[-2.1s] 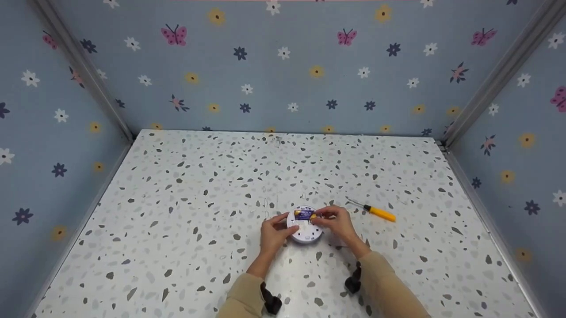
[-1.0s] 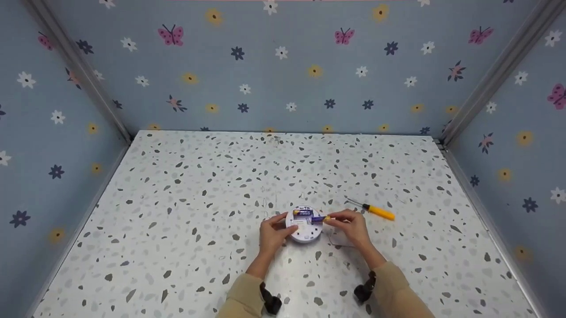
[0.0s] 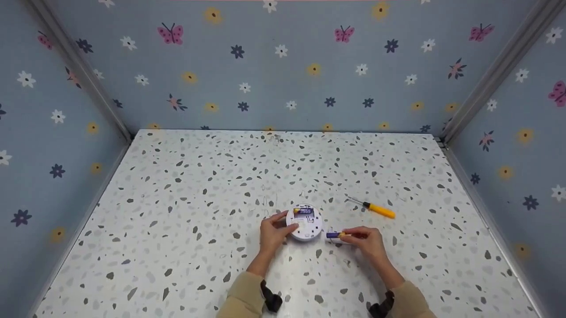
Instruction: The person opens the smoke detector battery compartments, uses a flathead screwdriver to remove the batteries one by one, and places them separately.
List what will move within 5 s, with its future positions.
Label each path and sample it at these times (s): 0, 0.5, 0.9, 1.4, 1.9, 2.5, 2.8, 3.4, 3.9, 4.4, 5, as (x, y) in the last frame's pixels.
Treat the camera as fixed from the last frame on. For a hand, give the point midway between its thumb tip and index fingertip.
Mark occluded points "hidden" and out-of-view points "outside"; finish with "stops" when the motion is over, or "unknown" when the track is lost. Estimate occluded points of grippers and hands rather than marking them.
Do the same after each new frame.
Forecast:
right hand: (336, 230) (338, 236) (339, 238) (340, 239) (340, 237) (334, 227) (327, 222) (314, 213) (306, 208) (300, 206) (298, 206)

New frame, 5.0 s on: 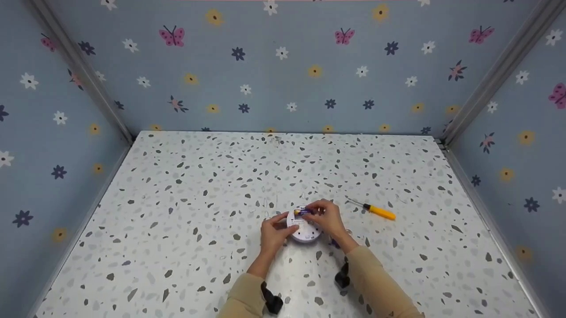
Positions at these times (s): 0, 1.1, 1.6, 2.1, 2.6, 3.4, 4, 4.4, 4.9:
blue and yellow battery: (302, 213) (302, 213) (302, 211) (302, 209) (305, 211) (318, 224) (329, 237) (332, 246) (335, 250)
right hand: (298, 207) (298, 207) (297, 207) (297, 206) (300, 207) (316, 221) (326, 234) (328, 241) (330, 244)

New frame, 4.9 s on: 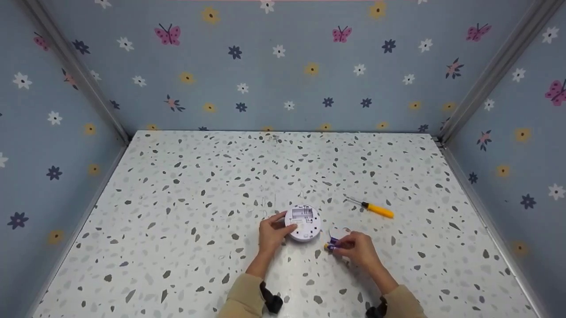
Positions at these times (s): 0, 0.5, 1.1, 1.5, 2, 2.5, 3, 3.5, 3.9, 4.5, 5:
white plastic cover plate: (340, 231) (340, 231) (340, 231) (340, 231) (340, 231) (340, 231) (340, 231) (345, 232) (346, 232) (347, 228) (348, 223)
right hand: (329, 243) (330, 244) (334, 236) (339, 230) (342, 226) (343, 227) (345, 229) (344, 230) (345, 229) (345, 226) (347, 221)

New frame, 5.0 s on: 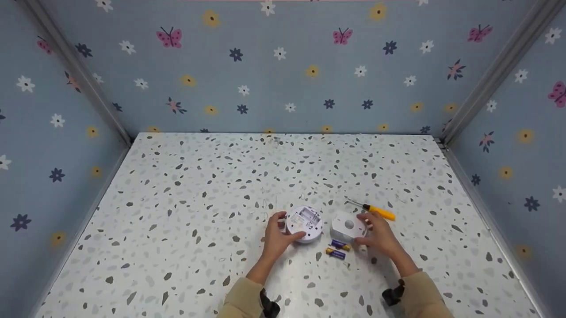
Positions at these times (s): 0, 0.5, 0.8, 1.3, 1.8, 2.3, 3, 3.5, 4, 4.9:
white plastic cover plate: (348, 225) (346, 222) (343, 220) (339, 220) (332, 221) (323, 220) (312, 220) (307, 220) stops
right hand: (348, 223) (345, 221) (343, 220) (339, 219) (331, 220) (323, 219) (312, 217) (308, 217) stops

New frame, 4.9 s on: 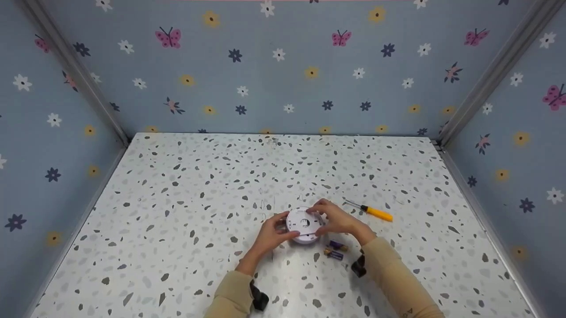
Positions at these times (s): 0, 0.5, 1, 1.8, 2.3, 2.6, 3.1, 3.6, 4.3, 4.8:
right hand: (304, 218) (303, 212) (305, 205) stops

